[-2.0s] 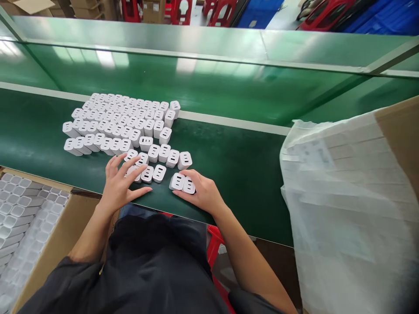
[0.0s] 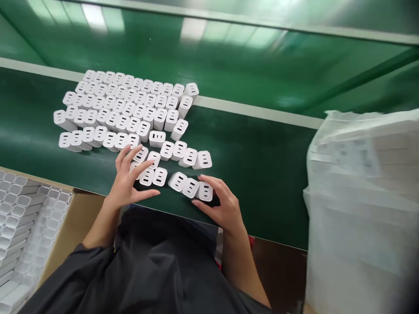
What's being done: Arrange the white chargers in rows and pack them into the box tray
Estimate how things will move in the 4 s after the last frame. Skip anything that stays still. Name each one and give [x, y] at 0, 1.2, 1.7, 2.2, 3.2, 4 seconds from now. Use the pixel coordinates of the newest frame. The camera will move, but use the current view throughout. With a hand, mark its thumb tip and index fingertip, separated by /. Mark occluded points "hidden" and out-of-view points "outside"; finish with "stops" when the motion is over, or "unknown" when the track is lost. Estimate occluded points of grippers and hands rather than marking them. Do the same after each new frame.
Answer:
white charger shell: [160, 176] [160, 176] [160, 176] [160, 176] hidden [170, 181]
white charger shell: [177, 181] [177, 181] [177, 181] [177, 181] [169, 183] [182, 184]
right hand: [193, 198]/[200, 177] [189, 197]/[194, 175] [190, 197]/[194, 175] [186, 195]/[196, 174] [186, 190]/[182, 181] [196, 200]/[212, 170]

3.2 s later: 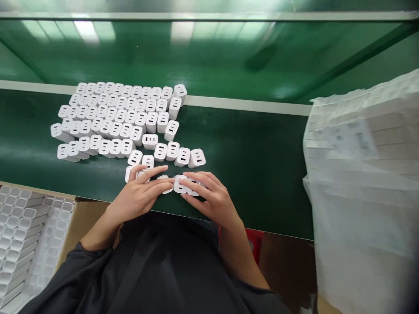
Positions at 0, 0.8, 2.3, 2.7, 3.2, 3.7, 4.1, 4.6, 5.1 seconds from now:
white charger shell: [129, 174] hidden [137, 176] [140, 181] [144, 193] hidden hidden hidden hidden
white charger shell: hidden hidden [142, 188] [143, 193] [156, 189] [156, 190] [156, 192] [157, 190] [157, 188]
white charger shell: hidden [165, 182] [161, 183] [162, 184] [168, 193] stops
white charger shell: [164, 184] [178, 183] [174, 187] [175, 185] [180, 188] stops
white charger shell: [181, 184] [191, 185] hidden hidden hidden [194, 189] [194, 191] stops
white charger shell: [193, 188] [204, 184] [204, 184] [204, 184] [205, 191] [206, 197] stops
left hand: [155, 186]/[170, 186] [164, 191]/[164, 170] [139, 195]/[146, 188] [143, 194]/[146, 173] [134, 195]/[164, 185] [168, 201]/[166, 174] [173, 203]/[173, 180] [182, 199]/[183, 178] [181, 200]/[184, 178]
right hand: [183, 190]/[178, 181] [193, 199]/[204, 167] [167, 192]/[156, 188] [171, 191]/[165, 180] [178, 195]/[170, 186] [187, 197]/[188, 177] [186, 200]/[189, 179] [191, 201]/[198, 175] [191, 201]/[198, 175]

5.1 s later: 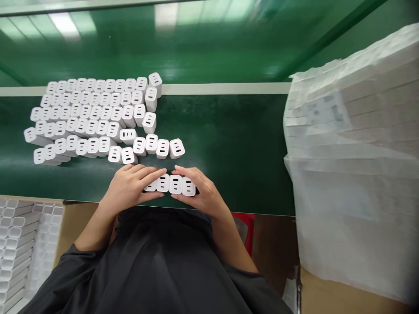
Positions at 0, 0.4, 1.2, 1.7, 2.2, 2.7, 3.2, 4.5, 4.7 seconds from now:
white charger shell: hidden [125, 179] [125, 179] [125, 179] [128, 179] [129, 179] [123, 183] [189, 155] [247, 139]
white charger shell: [138, 183] [138, 180] [138, 180] [138, 180] [139, 181] [140, 180] [135, 186] [197, 169] [253, 151]
left hand: [163, 192]/[165, 170] [131, 204]/[113, 169] [127, 201]/[112, 167] [132, 196]/[118, 169] [139, 195]/[138, 177] [137, 193]/[138, 177] [130, 190]/[134, 182] [124, 199]/[109, 181] [139, 197]/[132, 178]
right hand: [173, 192]/[175, 166] [172, 200]/[175, 168] [171, 195]/[173, 167] [170, 194]/[171, 167] [164, 193]/[167, 171] [167, 194]/[170, 172] [170, 197]/[175, 177] [186, 168]/[192, 144] [237, 145]/[257, 126]

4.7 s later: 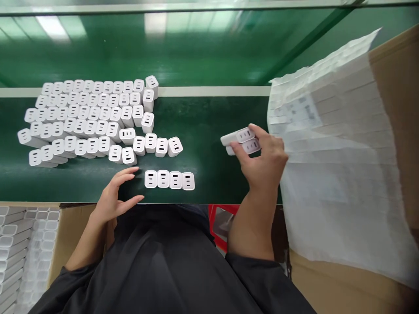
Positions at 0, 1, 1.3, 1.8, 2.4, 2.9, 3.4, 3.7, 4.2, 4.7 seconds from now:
white charger shell: [175, 147] [175, 147] [175, 147] [175, 147] [173, 150] [181, 150] [172, 144] [168, 147] stops
white charger shell: [162, 147] [162, 147] [162, 147] [162, 147] [161, 147] [167, 151] [168, 156] [170, 158] [175, 153] [176, 147]
white charger shell: [151, 142] [151, 142] [151, 142] [151, 143] [150, 146] [150, 145] [150, 146] [150, 146] [150, 149] [153, 151]
left hand: [140, 196]/[134, 176] [161, 189]/[158, 167] [157, 196]/[155, 171] [157, 158]/[157, 135] [154, 154]/[155, 136] [154, 158]/[155, 132] [149, 157]/[152, 134] [149, 155]/[153, 137] [149, 157]/[156, 139] [153, 161]/[160, 140]
right hand: [229, 143]/[246, 125] [174, 187]/[170, 169] [174, 197]/[172, 170] [177, 158]/[167, 134] [161, 163]/[161, 139] [167, 163]/[162, 137] [172, 161]/[164, 139] [172, 163]/[161, 140] [178, 159]/[163, 136] [183, 149]/[164, 138]

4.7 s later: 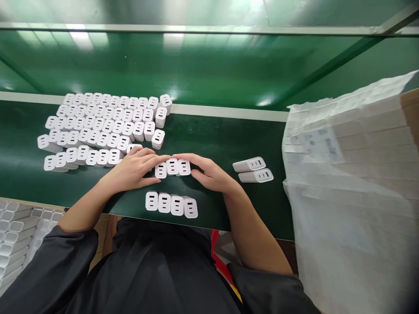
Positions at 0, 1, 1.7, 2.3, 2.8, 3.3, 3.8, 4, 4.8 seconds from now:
white charger shell: [172, 166] [231, 151] [222, 153] stops
white charger shell: hidden [147, 164] [152, 169] stops
white charger shell: hidden hidden hidden [136, 173] [137, 173] [140, 163] [216, 148] [212, 153] [217, 155]
white charger shell: [123, 167] [123, 167] [123, 167] [123, 167] [123, 167] [123, 167] [121, 167] [124, 170] [140, 172]
left hand: [160, 177]/[169, 158] [155, 181]/[163, 153] [151, 177]/[158, 155] [135, 179]/[138, 167] [132, 181]/[145, 171] [143, 174]/[145, 154] [137, 174]/[132, 156] [127, 175]/[123, 162] [129, 174]/[144, 169]
right hand: [191, 169]/[173, 156] [225, 155]/[225, 139] [171, 179]/[166, 162] [172, 178]/[168, 161] [172, 179]/[166, 161] [172, 180]/[169, 157] [202, 160]/[209, 138] [207, 158]/[210, 146] [181, 178]/[173, 165]

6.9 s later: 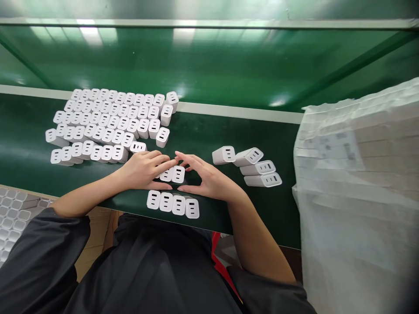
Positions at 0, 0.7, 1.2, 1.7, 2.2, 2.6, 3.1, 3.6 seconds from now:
white charger shell: [178, 174] [174, 160] [103, 152] [50, 202] hidden hidden hidden hidden
white charger shell: [166, 174] [161, 162] [105, 169] [55, 212] hidden hidden hidden hidden
white charger shell: hidden hidden [106, 185] [63, 221] hidden hidden hidden hidden
white charger shell: hidden hidden [104, 203] [60, 236] hidden hidden hidden hidden
left hand: [173, 188]/[176, 162] [171, 172]/[168, 151] [85, 149]/[117, 165] [36, 218]/[63, 201] [82, 237]/[78, 230] [76, 239]/[74, 230] [39, 277]/[48, 264] [121, 221]/[120, 204]
right hand: [179, 187]/[176, 151] [182, 178]/[183, 144] [137, 198]/[114, 164] [72, 218]/[45, 213] [21, 267]/[17, 284] [14, 277]/outside [59, 198]/[34, 207] [196, 210]/[191, 187]

